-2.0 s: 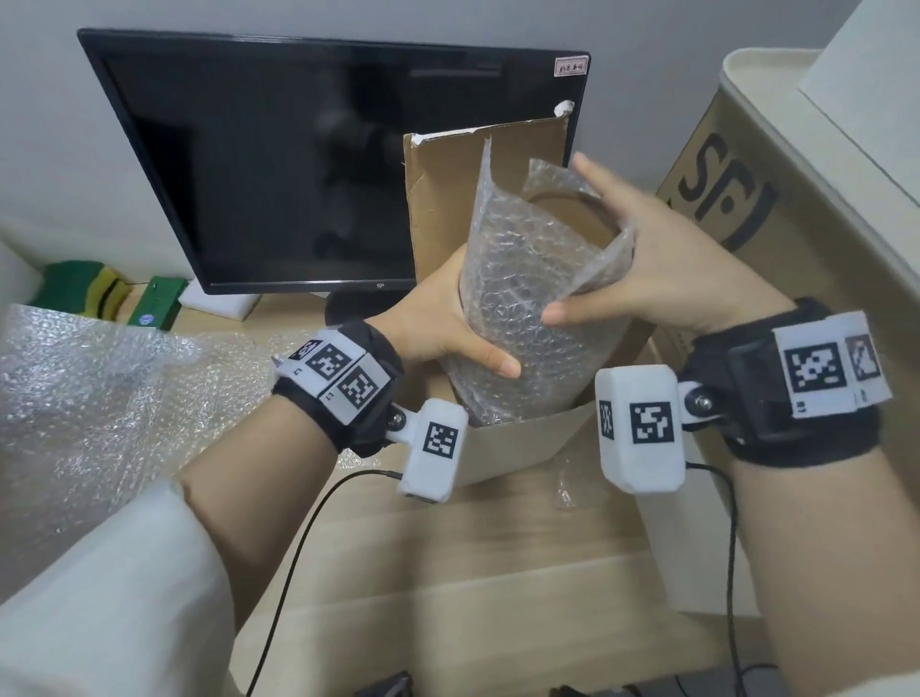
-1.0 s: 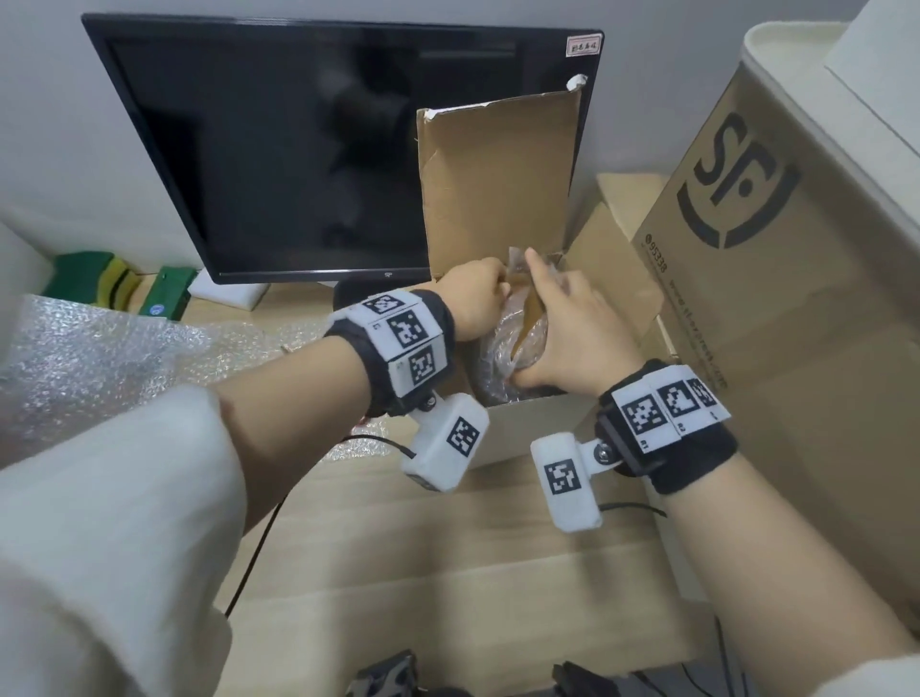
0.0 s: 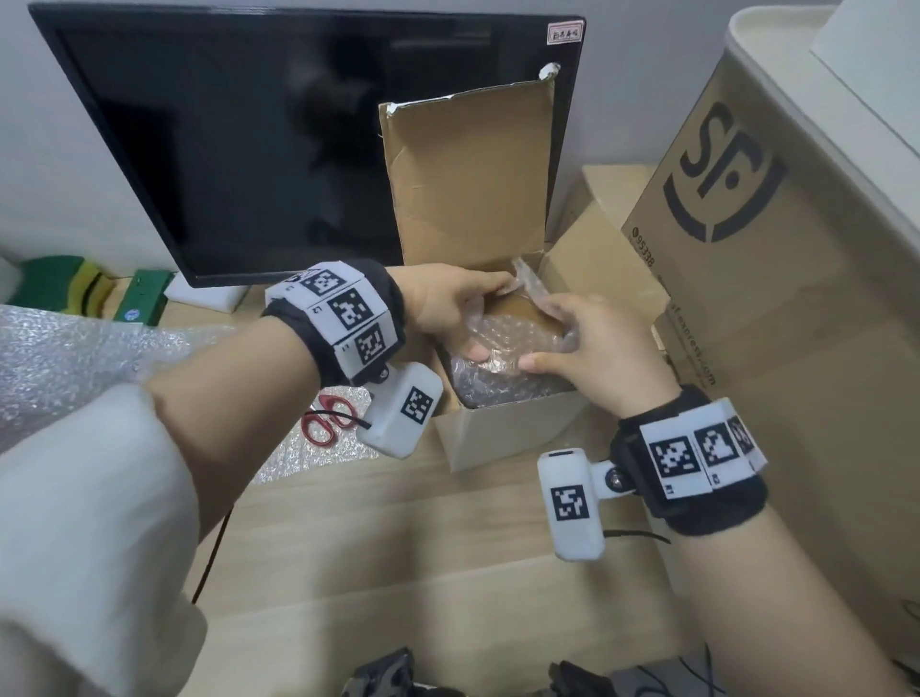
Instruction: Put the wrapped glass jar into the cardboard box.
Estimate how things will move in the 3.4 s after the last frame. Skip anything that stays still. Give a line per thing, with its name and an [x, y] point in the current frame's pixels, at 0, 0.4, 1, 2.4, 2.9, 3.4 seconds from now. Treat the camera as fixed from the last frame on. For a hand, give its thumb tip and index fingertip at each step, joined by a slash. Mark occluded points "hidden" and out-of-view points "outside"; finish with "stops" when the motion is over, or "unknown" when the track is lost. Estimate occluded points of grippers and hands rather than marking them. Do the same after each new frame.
bubble-wrapped glass jar: [509, 349] [509, 351] [516, 343] [491, 344] stops
small bubble wrap scrap: [578, 472] [578, 472] [578, 472] [578, 472] [578, 459] [479, 275]
left hand: [485, 357]/[508, 279] [499, 316]/[474, 272] [502, 313]/[524, 297] [500, 308]/[474, 317] stops
right hand: [513, 359]/[532, 294] [517, 322]/[544, 328] [547, 336]/[524, 292] [559, 393]/[553, 380] [571, 447]/[571, 429] [537, 280]/[517, 239]

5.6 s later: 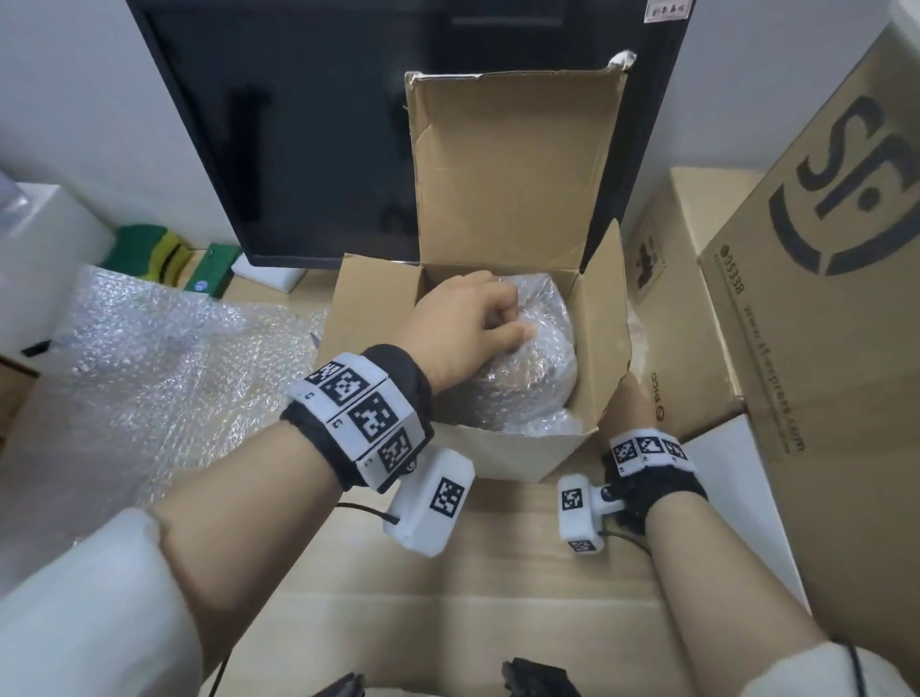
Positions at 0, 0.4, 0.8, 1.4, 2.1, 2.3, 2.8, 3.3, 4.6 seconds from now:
crumpled bunch of bubble wrap: [637, 345] [704, 222] [705, 258] [524, 307] [465, 354] [455, 364] [533, 365] [541, 373] [497, 389]
left hand: [534, 324]/[504, 332] [534, 325]/[502, 334] [532, 319]/[508, 324] [499, 311]/[500, 319] [479, 328]/[552, 311] [486, 332]/[551, 312] [494, 328]/[549, 325] [481, 328]/[547, 323] [501, 331]/[549, 319]
right hand: [609, 401]/[610, 390] [701, 283]/[719, 265] [772, 279]/[759, 250] [546, 378]/[499, 365] [602, 170]/[597, 184] [528, 185]/[535, 191] [570, 317]/[557, 306] [572, 288]/[609, 222] [500, 268]/[537, 313]

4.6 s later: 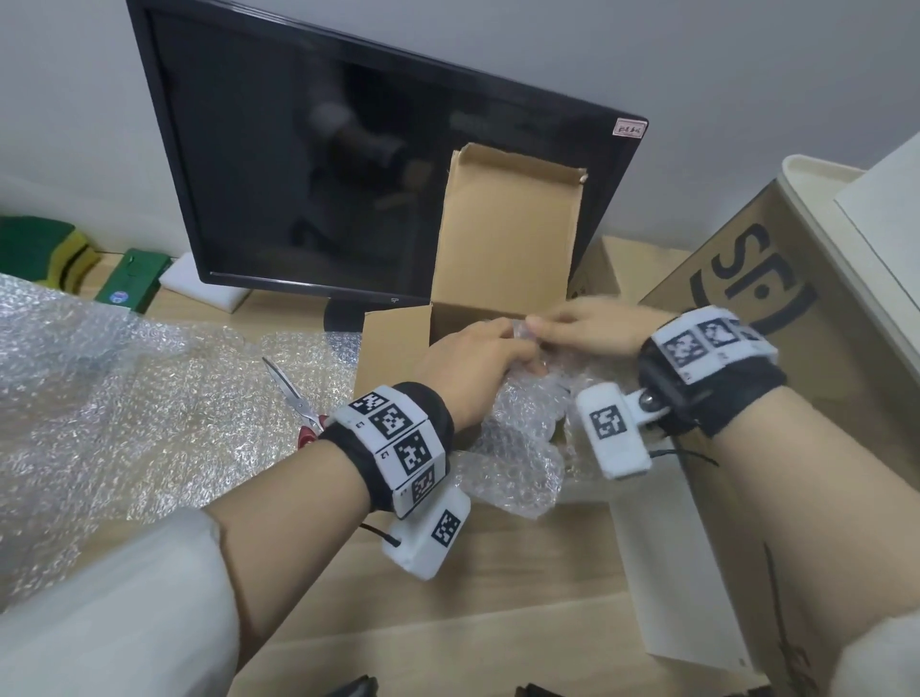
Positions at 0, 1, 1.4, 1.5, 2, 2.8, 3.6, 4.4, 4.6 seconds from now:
bubble-wrapped glass jar: hidden [521, 421] [524, 422] [523, 414] hidden hidden hidden [517, 396] [515, 399]
crumpled bunch of bubble wrap: [529, 424] [603, 422] [660, 392] [618, 338] [499, 368] [512, 374] [509, 382] [619, 341] [597, 363]
left hand: [504, 369]/[545, 361] [516, 377]/[526, 376] [530, 397]/[528, 375] [499, 397]/[498, 397] [491, 409]/[515, 378] [488, 404]/[498, 387] [496, 402]/[506, 376] [497, 420]/[530, 374] [496, 417]/[524, 377]
right hand: [516, 317]/[530, 355] [744, 444]/[741, 454] [712, 395]/[794, 339] [688, 324]/[761, 255] [457, 309]/[447, 304] [474, 327]/[462, 312] [397, 320]/[448, 379] [650, 341]/[672, 309] [614, 386]/[631, 387]

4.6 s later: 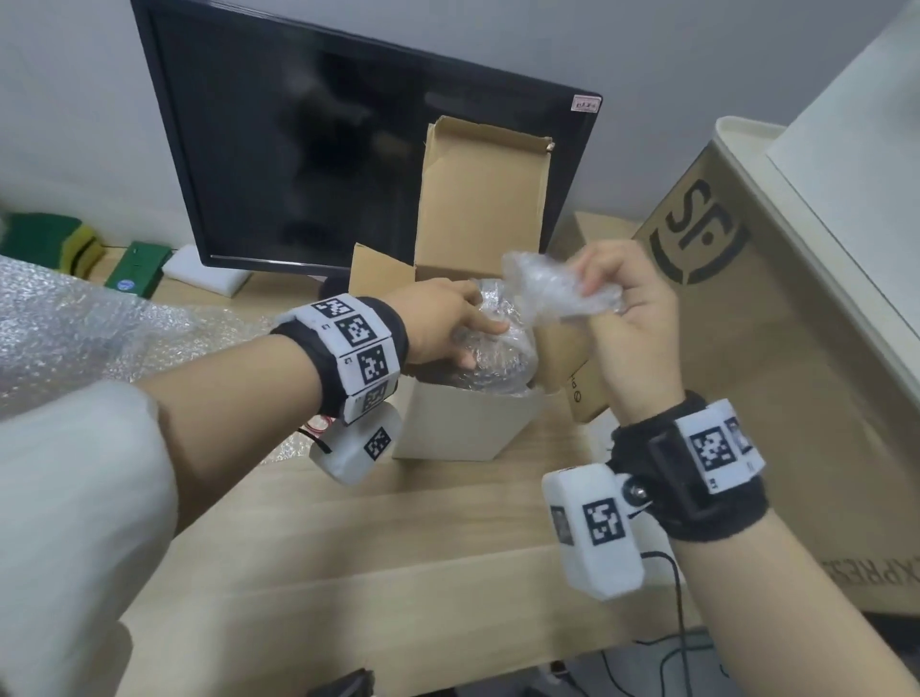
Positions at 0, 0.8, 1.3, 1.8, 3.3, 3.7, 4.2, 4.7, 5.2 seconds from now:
bubble-wrapped glass jar: [493, 345] [498, 330] [491, 326] [496, 316] [488, 376] [488, 376] hidden hidden hidden
small white cardboard box: [460, 395] [460, 395] [460, 395] [460, 395] [482, 389] [478, 387] [474, 380] stops
left hand: [477, 362]/[502, 328] [479, 343]/[508, 327] [475, 348]/[505, 324] [477, 343]/[499, 325] [463, 342]/[502, 328] [485, 338]/[503, 330] [434, 365]/[454, 325] [453, 375]/[462, 318] [453, 380]/[459, 339]
right hand: [571, 312]/[579, 300] [424, 376]/[418, 376] [436, 380]/[466, 413] [459, 361]/[450, 372] [521, 195]/[503, 120] [533, 173]/[519, 165] [497, 388]/[496, 326] [501, 367]/[494, 331] [503, 374]/[492, 346]

